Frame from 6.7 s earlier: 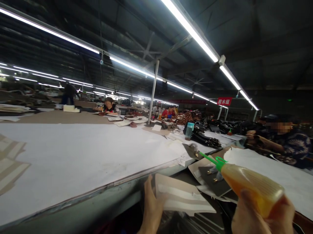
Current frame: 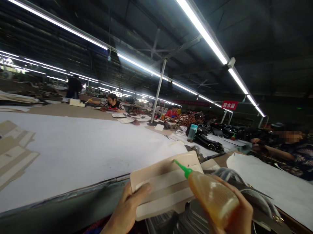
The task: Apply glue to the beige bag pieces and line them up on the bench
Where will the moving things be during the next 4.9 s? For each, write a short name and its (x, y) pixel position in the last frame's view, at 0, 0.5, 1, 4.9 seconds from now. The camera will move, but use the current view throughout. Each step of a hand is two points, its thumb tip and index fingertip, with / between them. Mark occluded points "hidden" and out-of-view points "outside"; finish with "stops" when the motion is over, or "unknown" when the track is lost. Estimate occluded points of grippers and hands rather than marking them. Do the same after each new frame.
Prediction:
glue bottle with green nozzle: (211, 195) (221, 190) (225, 192) outside
left hand: (151, 182)/(150, 171) (152, 183)/(152, 172) (150, 184)/(151, 176) (212, 217)/(215, 213)
right hand: (206, 193)/(224, 180) (207, 192)/(223, 179) (215, 185)/(236, 177) outside

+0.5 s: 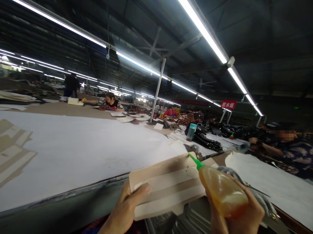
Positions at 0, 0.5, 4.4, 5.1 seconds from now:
glue bottle with green nozzle: (220, 189) (224, 190) outside outside
left hand: (151, 182)/(151, 171) (149, 183)/(150, 175) (211, 215)/(213, 210) (213, 213)/(218, 209)
right hand: (206, 191)/(222, 178) (214, 184)/(235, 175) outside (306, 220)/outside

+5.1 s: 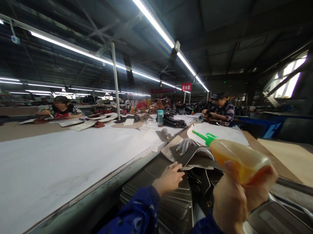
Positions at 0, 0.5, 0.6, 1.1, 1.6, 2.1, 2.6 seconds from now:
glue bottle with green nozzle: (236, 158) (238, 158) (234, 157) (231, 155) (228, 155) (223, 156) (223, 158)
beige striped bag piece: hidden (179, 160) (173, 159) (192, 192) (190, 189) (187, 186) (145, 171)
left hand: (183, 180)/(186, 174) (167, 147)/(169, 150) (161, 154)/(167, 156) (176, 178)/(175, 164) unknown
right hand: (223, 158)/(258, 154) (223, 157)/(258, 154) (221, 156)/(254, 152) (219, 155)/(253, 150) (218, 154)/(245, 149) (214, 156)/(239, 150) (211, 156)/(240, 149)

